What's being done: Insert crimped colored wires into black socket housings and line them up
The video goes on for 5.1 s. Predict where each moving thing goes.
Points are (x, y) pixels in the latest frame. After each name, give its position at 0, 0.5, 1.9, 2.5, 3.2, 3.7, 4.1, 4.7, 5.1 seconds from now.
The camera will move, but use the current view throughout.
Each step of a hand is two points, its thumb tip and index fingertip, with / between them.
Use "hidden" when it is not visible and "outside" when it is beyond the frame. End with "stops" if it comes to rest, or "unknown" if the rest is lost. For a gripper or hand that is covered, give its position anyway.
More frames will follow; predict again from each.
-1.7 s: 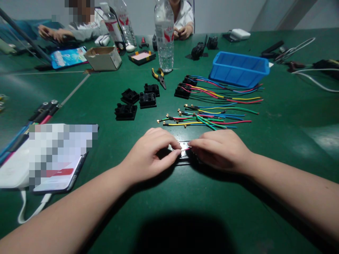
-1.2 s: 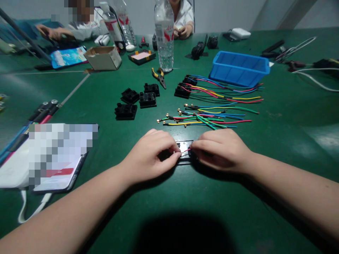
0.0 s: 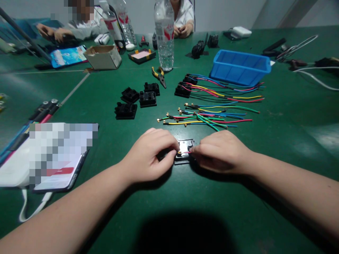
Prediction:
left hand: (174, 152)/(178, 154) (173, 152)/(178, 155) (169, 153)/(179, 157) (169, 151)/(178, 157) (170, 156)/(182, 156) (170, 158)/(183, 158) (172, 157)/(182, 157) (171, 158)/(181, 158) (172, 160)/(181, 160)
right hand: (197, 159)/(197, 160) (196, 157)/(197, 159) (196, 156)/(192, 155) (197, 156)/(192, 155) (196, 157)/(193, 155) (198, 158)/(195, 157) (200, 155)/(195, 155) (201, 155)/(200, 157) (202, 160)/(206, 165)

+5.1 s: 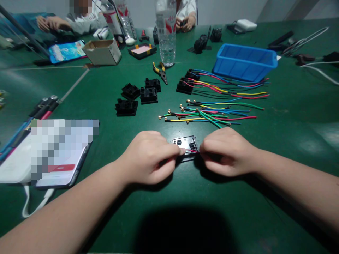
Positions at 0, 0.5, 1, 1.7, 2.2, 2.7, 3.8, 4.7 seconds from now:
red crimped wire: (193, 152) (193, 152) (192, 153) hidden hidden hidden (198, 154) (200, 155)
left hand: (174, 158)/(183, 158) (174, 156)/(182, 157) (170, 155)/(180, 155) (172, 154)/(180, 155) (171, 153)/(180, 155) (170, 152)/(179, 155) (170, 149)/(182, 152) (174, 151)/(184, 150)
right hand: (205, 158)/(208, 162) (202, 154)/(201, 156) (197, 155)/(186, 143) (200, 161)/(182, 154) (200, 162)/(184, 156) (200, 162)/(183, 156) (200, 161)/(185, 156) (200, 160)/(186, 154)

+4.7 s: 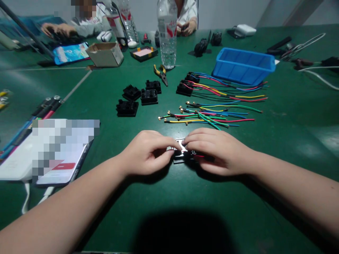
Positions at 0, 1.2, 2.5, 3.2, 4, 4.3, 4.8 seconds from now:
black socket housing: (183, 151) (179, 149) (170, 138) (171, 140) (172, 138) stops
red crimped wire: (198, 156) (183, 149) stops
yellow crimped wire: hidden hidden (192, 130) (185, 134) (187, 138) (187, 138) (183, 141)
left hand: (172, 152)/(182, 151) (174, 151)/(174, 153) (164, 128)/(164, 129) (167, 132)/(169, 133) (169, 136)/(170, 137) (170, 136)/(169, 137) (165, 134)/(170, 129)
right hand: (198, 161)/(184, 154) (207, 124)/(208, 125) (204, 139)/(199, 137) (204, 147)/(186, 139) (205, 147)/(189, 140) (206, 147)/(190, 140) (203, 153)/(186, 144)

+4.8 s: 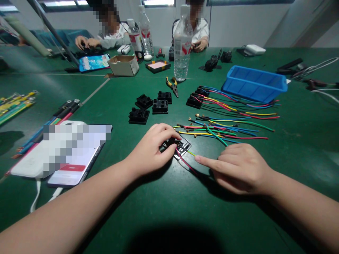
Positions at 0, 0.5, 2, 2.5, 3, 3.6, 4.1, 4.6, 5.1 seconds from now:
black socket housing: (181, 147) (179, 147) (184, 157) stops
yellow crimped wire: (193, 155) (185, 153) (191, 158) (193, 159) stops
left hand: (175, 145)/(180, 141) (172, 146)/(180, 143) (186, 161)/(189, 158) (186, 163)/(190, 160) (182, 163)/(188, 163) (180, 161)/(187, 162) (175, 160)/(177, 161) (176, 163)/(179, 163) (176, 161)/(180, 160)
right hand: (213, 170)/(196, 158) (209, 173)/(186, 158) (209, 166)/(191, 159) (210, 166)/(195, 162) stops

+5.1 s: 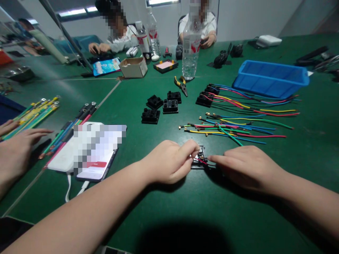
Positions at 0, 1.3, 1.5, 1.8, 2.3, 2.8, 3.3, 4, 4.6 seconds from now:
left hand: (190, 158)/(194, 158) (190, 162)/(203, 162) (190, 161)/(202, 161) (188, 158)/(195, 160) (187, 165)/(198, 166) (188, 167)/(198, 168) (190, 167)/(199, 167) (190, 168)/(202, 167) (191, 165)/(201, 167)

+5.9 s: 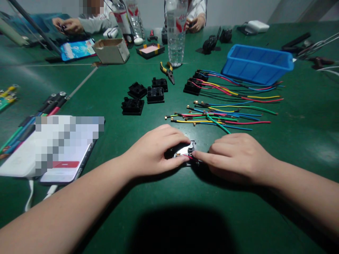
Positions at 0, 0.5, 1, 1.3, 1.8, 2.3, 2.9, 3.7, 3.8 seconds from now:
right hand: (207, 161)/(194, 155) (207, 166)/(192, 160) (207, 160)/(194, 151) (207, 160)/(195, 151) (207, 159)/(197, 154) (208, 161)/(195, 156) (208, 160)/(196, 159) (208, 163)/(192, 162) (208, 164)/(192, 161)

